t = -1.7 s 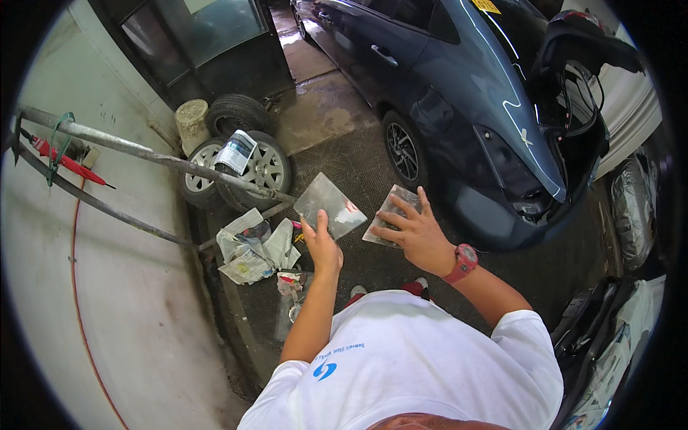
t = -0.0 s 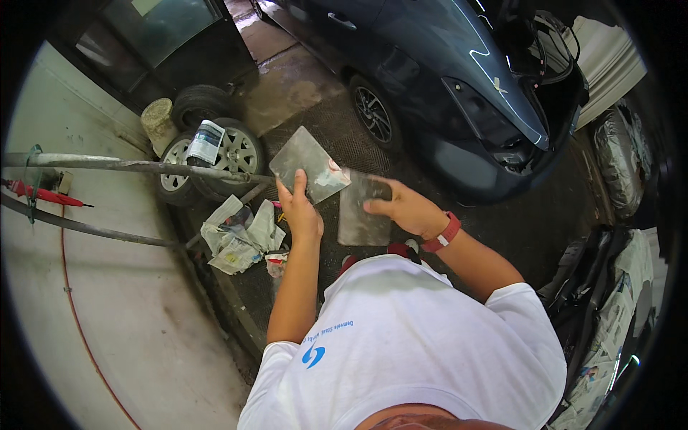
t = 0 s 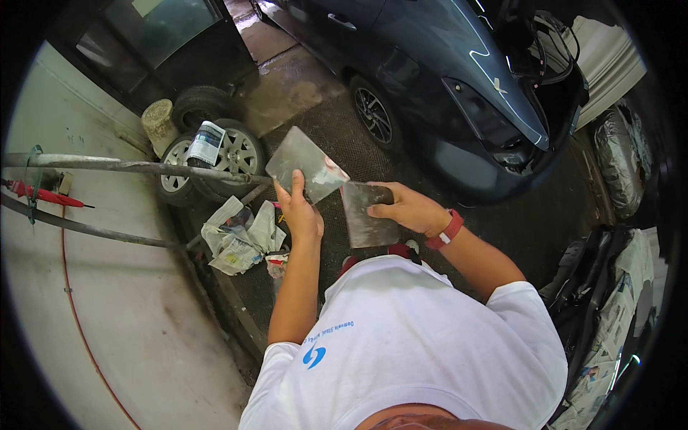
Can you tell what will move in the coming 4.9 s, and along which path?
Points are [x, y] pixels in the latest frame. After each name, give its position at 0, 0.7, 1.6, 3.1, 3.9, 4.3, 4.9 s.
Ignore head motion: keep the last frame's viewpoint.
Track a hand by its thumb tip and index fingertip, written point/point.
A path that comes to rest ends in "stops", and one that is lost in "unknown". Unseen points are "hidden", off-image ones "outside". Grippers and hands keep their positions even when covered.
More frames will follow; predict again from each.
metal putty spreader: [306, 166] [316, 175] [313, 174] [328, 184] [306, 175] [297, 174] [304, 173]
metal putty spreader: [371, 214] [368, 186] [354, 175] [358, 156] [359, 164] [357, 179] [344, 180]
left hand: [297, 171]/[289, 161] [314, 181]/[301, 168] [308, 180]/[301, 166] [315, 183]/[313, 167] [299, 181]/[291, 169] [287, 180]/[276, 171] [292, 179]/[286, 166]
right hand: [368, 214]/[355, 193] [378, 207]/[348, 201] [369, 195]/[335, 191] [374, 172]/[352, 153] [368, 186]/[338, 174] [368, 195]/[337, 190] [346, 191]/[326, 167]

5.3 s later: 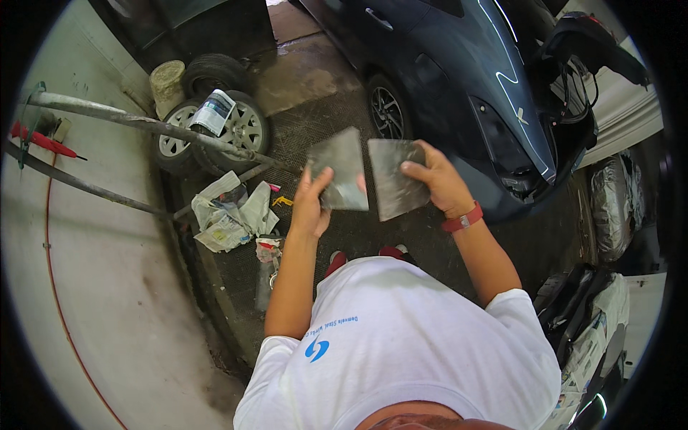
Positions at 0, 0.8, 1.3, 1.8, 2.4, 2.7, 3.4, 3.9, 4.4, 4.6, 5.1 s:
metal putty spreader: [339, 171] [304, 162] [334, 168] [412, 188] [447, 194] [456, 195] [468, 202] [459, 189] [476, 211] [443, 195] [451, 198]
metal putty spreader: [398, 177] [375, 177] [382, 187] [458, 180] [487, 198] [504, 195] [496, 199] [489, 215] [514, 193] [493, 214] [484, 191]
left hand: [328, 169]/[324, 151] [294, 167]/[283, 157] [325, 170]/[315, 156] [411, 187]/[399, 169] [445, 195]/[433, 179] [458, 195]/[444, 180] [468, 201]/[453, 183] [462, 193]/[441, 171] [477, 206]/[462, 186] [443, 198]/[427, 184] [450, 194]/[441, 179]
right hand: [403, 166]/[398, 150] [383, 204]/[351, 197] [383, 195]/[371, 166] [454, 203]/[442, 183] [486, 217]/[483, 197] [497, 215]/[493, 199] [497, 214]/[498, 190] [498, 212]/[493, 193] [511, 206]/[505, 189] [493, 229]/[481, 222] [483, 206]/[485, 180]

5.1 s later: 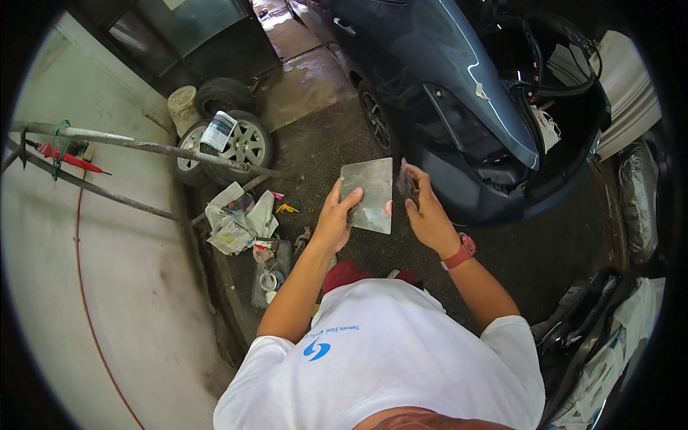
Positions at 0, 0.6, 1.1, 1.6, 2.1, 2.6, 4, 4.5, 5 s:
metal putty spreader: [367, 193] [310, 184] [280, 149] [283, 148] [281, 148] [284, 159] [264, 145] [266, 149] [270, 161]
metal putty spreader: [406, 183] [351, 177] [304, 166] [323, 152] [306, 166] [311, 157] [258, 172] [282, 165] [310, 190]
left hand: [359, 189]/[358, 175] [297, 173]/[313, 159] [273, 150]/[277, 140] [273, 145]/[280, 135] [275, 149]/[277, 139] [274, 155]/[285, 144] [256, 146]/[261, 137] [256, 149]/[264, 140] [258, 157]/[275, 145]
right hand: [410, 200]/[405, 170] [348, 167]/[354, 153] [309, 188]/[285, 169] [327, 173]/[313, 147] [306, 190]/[288, 173] [319, 176]/[308, 146] [272, 191]/[247, 175] [281, 168]/[286, 144] [309, 183]/[315, 168]

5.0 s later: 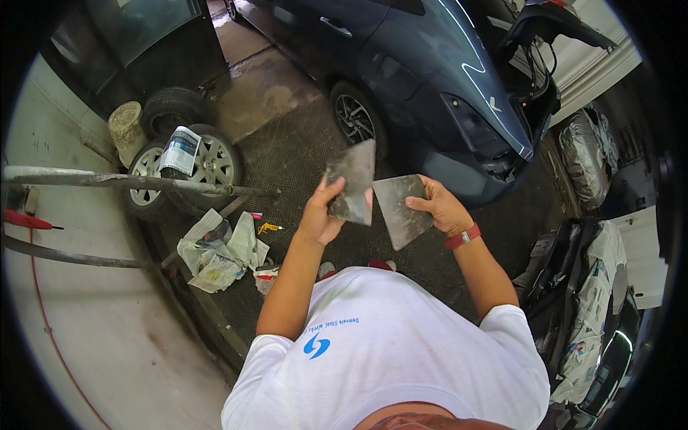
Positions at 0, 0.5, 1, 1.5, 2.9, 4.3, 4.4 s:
metal putty spreader: [350, 182] [322, 174] [335, 170] [314, 169] [362, 186] [346, 168] [332, 168]
metal putty spreader: [403, 209] [388, 191] [388, 173] [389, 185] [406, 163] [390, 183] [391, 192]
left hand: [341, 179]/[345, 161] [316, 177]/[307, 166] [330, 173]/[321, 157] [304, 172]/[294, 160] [352, 182]/[347, 164] [342, 173]/[330, 156] [324, 169]/[312, 155]
right hand: [406, 201]/[401, 184] [400, 215]/[365, 203] [399, 197]/[375, 177] [400, 210]/[369, 197] [402, 187]/[394, 162] [391, 212]/[366, 195] [393, 220]/[369, 203]

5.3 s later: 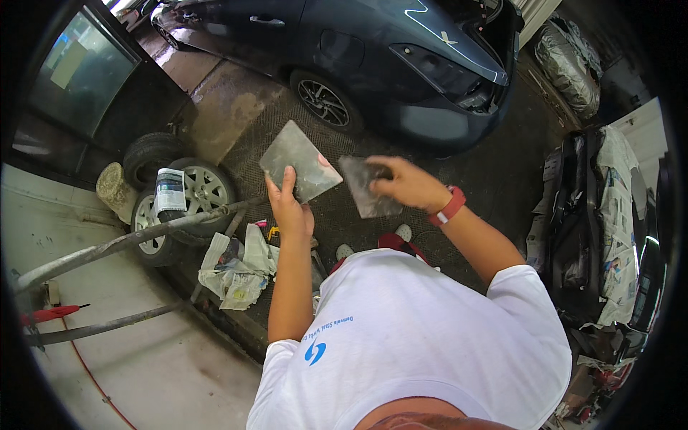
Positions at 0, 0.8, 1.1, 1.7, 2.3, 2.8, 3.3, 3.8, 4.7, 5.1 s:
metal putty spreader: [299, 162] [320, 170] [366, 159] [404, 153] [386, 163] [384, 149] [392, 139] [390, 139] [364, 165] [365, 166]
metal putty spreader: [371, 186] [389, 180] [403, 166] [438, 165] [407, 181] [423, 170] [421, 159] [412, 162] [460, 122] [460, 119]
left hand: [290, 168]/[279, 155] [318, 169]/[307, 160] [360, 156]/[352, 147] [403, 150]/[391, 144] [384, 160]/[380, 155] [380, 148]/[374, 140] [387, 141]/[385, 133] [384, 139]/[383, 131] [361, 163]/[360, 157] [362, 164]/[360, 158]
right hand: [373, 184]/[365, 164] [384, 206]/[361, 193] [406, 194]/[393, 170] [433, 178]/[424, 164] [404, 191]/[402, 176] [434, 173]/[429, 165] [409, 169]/[408, 158] [405, 171]/[404, 160] [445, 122]/[446, 113] [447, 119]/[448, 110]

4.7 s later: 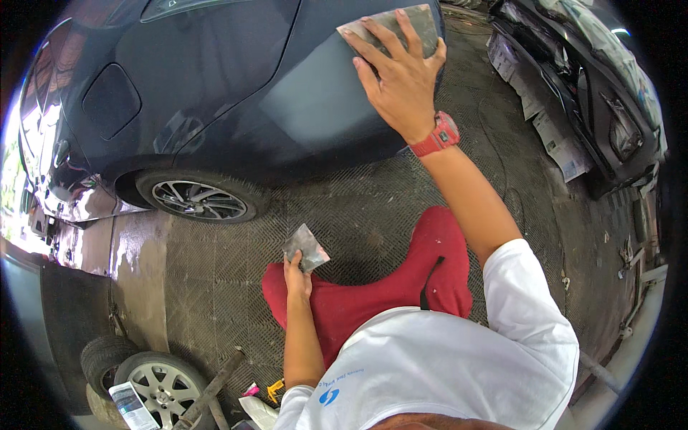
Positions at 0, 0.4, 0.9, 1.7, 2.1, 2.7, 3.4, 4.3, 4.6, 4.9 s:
metal putty spreader: [305, 248] [308, 250] [308, 250] [310, 250] [310, 250] [310, 251] [309, 233] [311, 215] [301, 211] [296, 208]
metal putty spreader: [389, 34] [385, 29] [383, 32] [399, 29] [377, 16] [374, 22] [363, 218] [363, 223] [390, 197] [389, 196]
left hand: [297, 251]/[291, 242] [300, 252]/[294, 243] [301, 252]/[295, 244] [302, 252]/[296, 243] [302, 252]/[296, 244] [303, 252]/[296, 244] [302, 239]/[290, 229] [303, 222]/[293, 210] [294, 218]/[282, 205] [288, 218]/[272, 207]
right hand: [361, 61]/[347, 39] [360, 52]/[345, 31] [359, 55]/[342, 33] [374, 45]/[364, 22] [346, 40]/[337, 11] [343, 43]/[334, 13] [370, 237]/[353, 216] [366, 253]/[350, 233] [384, 230]/[372, 209] [385, 222]/[376, 198]

